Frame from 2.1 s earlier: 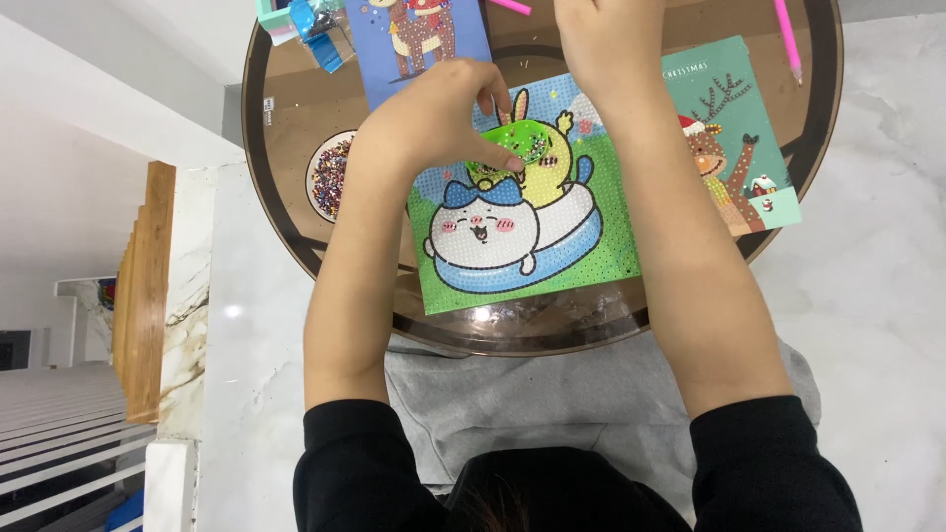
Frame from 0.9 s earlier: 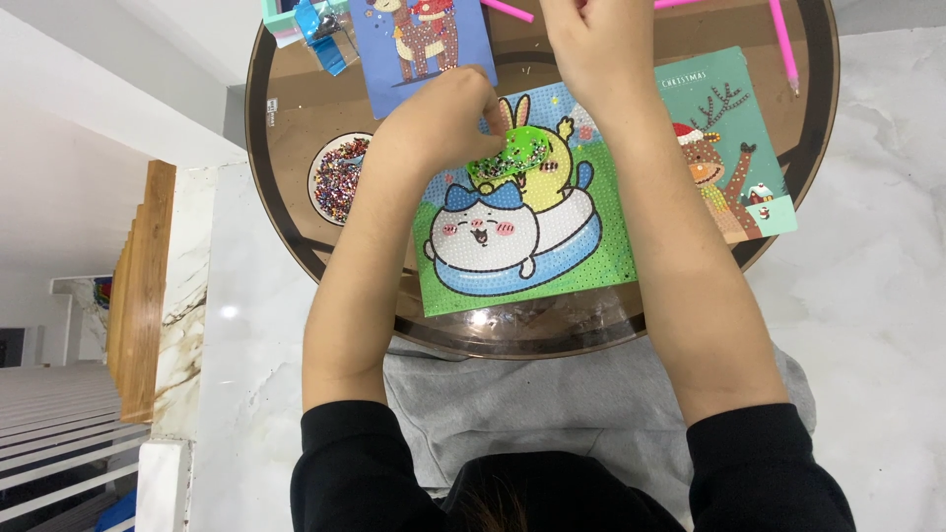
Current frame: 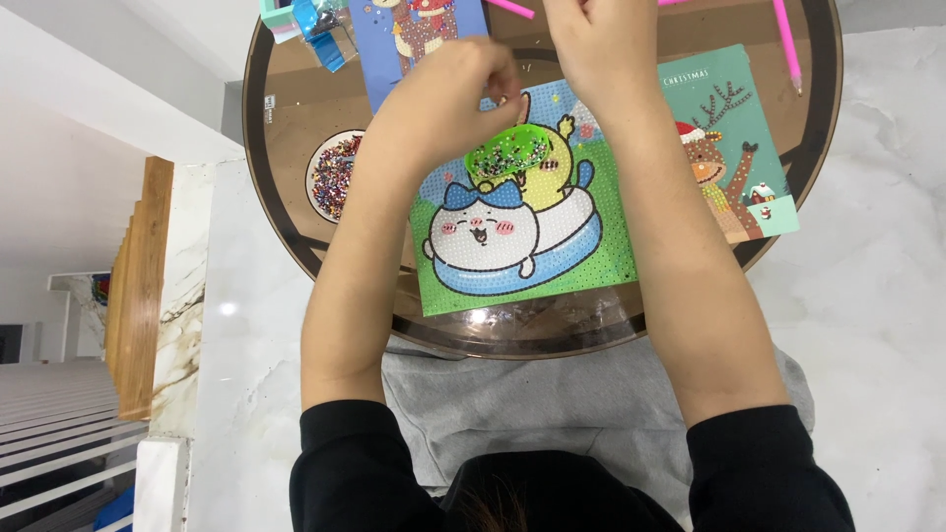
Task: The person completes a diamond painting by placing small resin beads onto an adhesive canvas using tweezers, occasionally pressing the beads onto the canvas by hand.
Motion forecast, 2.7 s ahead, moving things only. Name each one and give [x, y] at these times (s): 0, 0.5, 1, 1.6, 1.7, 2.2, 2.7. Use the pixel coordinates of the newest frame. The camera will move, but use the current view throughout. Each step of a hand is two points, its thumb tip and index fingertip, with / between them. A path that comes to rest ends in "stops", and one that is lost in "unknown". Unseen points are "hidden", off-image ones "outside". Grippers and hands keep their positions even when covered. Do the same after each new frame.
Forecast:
left hand: [514, 109]/[506, 103] [653, 524]/outside [659, 512]/outside [649, 506]/[725, 531] [646, 509]/outside [646, 516]/outside [641, 528]/outside
right hand: outside/[565, 23] outside outside outside outside outside/[542, 11] outside/[540, 13]

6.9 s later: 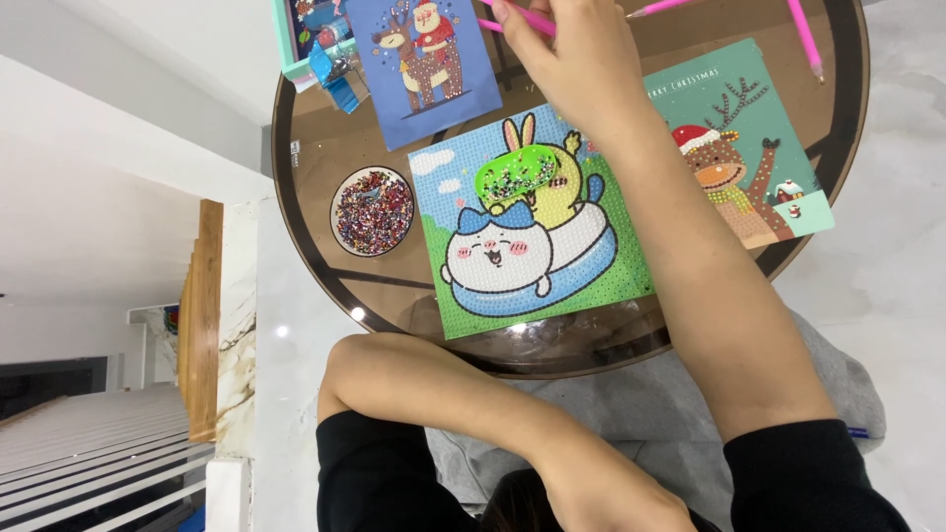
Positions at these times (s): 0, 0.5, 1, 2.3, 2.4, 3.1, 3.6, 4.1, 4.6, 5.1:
pink diamond painting pen: [544, 22] [539, 19] [532, 16] [530, 12] [531, 11] [526, 8] [524, 11] stops
right hand: [498, 6]/[513, 12] [500, 7]/[512, 2] [498, 5]/[506, 2] [503, 0]/outside [504, 0]/outside [500, 2]/outside [500, 8]/outside [493, 6]/outside stops

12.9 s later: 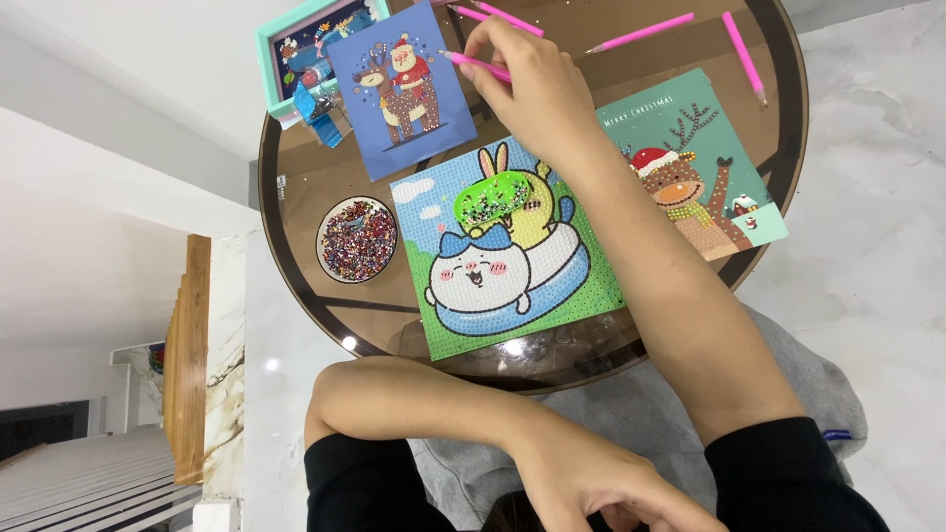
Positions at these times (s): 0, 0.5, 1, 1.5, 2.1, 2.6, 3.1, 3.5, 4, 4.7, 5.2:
pink diamond painting pen: [498, 71] [501, 70] [502, 70] [502, 72] [499, 71] [499, 68] [496, 65] [485, 59] [478, 78] [395, 238] [394, 238]
left hand: outside outside outside outside outside outside outside/[692, 524] [488, 346]/[501, 340] [323, 240]/[311, 215] [336, 257]/[361, 237] [331, 252]/[353, 223]
right hand: [465, 66]/[474, 59] [466, 63]/[475, 57] [466, 64]/[475, 58] [468, 66]/[476, 61] [468, 65]/[473, 59] [469, 67]/[474, 61] [472, 62]/[469, 51] [462, 59]/[455, 42] [436, 88]/[433, 80] [373, 244]/[361, 231] [378, 245]/[370, 234]

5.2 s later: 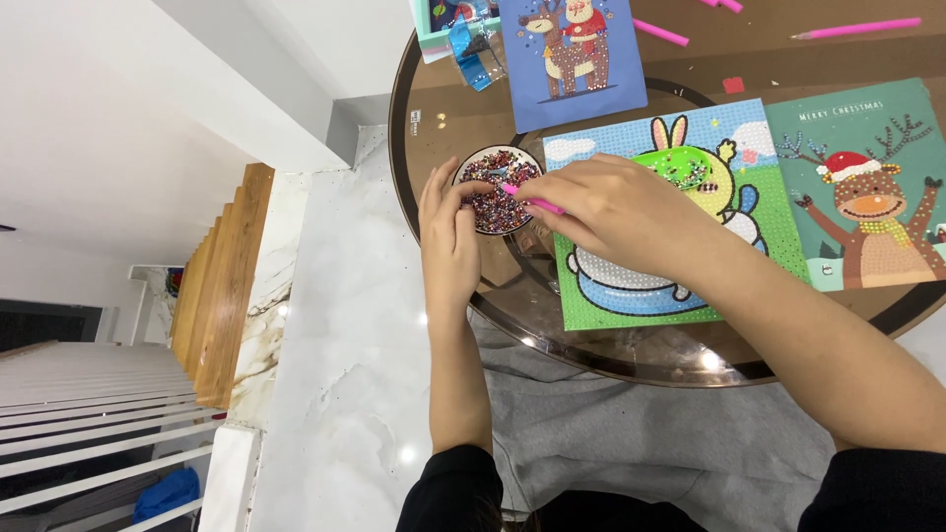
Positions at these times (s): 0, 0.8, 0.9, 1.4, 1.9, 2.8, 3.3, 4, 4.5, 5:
pink diamond painting pen: [557, 208] [549, 215] [548, 216] [553, 190] [581, 129] [659, 113] [667, 103] [764, 41] [834, 81] [826, 66]
left hand: [464, 211]/[493, 186] [463, 213]/[492, 187] [463, 212]/[491, 187] [461, 212]/[489, 195] [465, 214]/[488, 198] [471, 206]/[479, 202] [468, 205]/[475, 201] [463, 178]/[468, 167] [486, 123]/[492, 116] [495, 103]/[503, 98]
right hand: [540, 211]/[529, 198] [530, 217]/[521, 203] [530, 219]/[518, 203] [537, 201]/[522, 187] [605, 101]/[591, 117] [645, 118]/[664, 126] [661, 106]/[679, 118] [736, 31]/[728, 26] [835, 95]/[815, 75] [837, 82]/[808, 62]

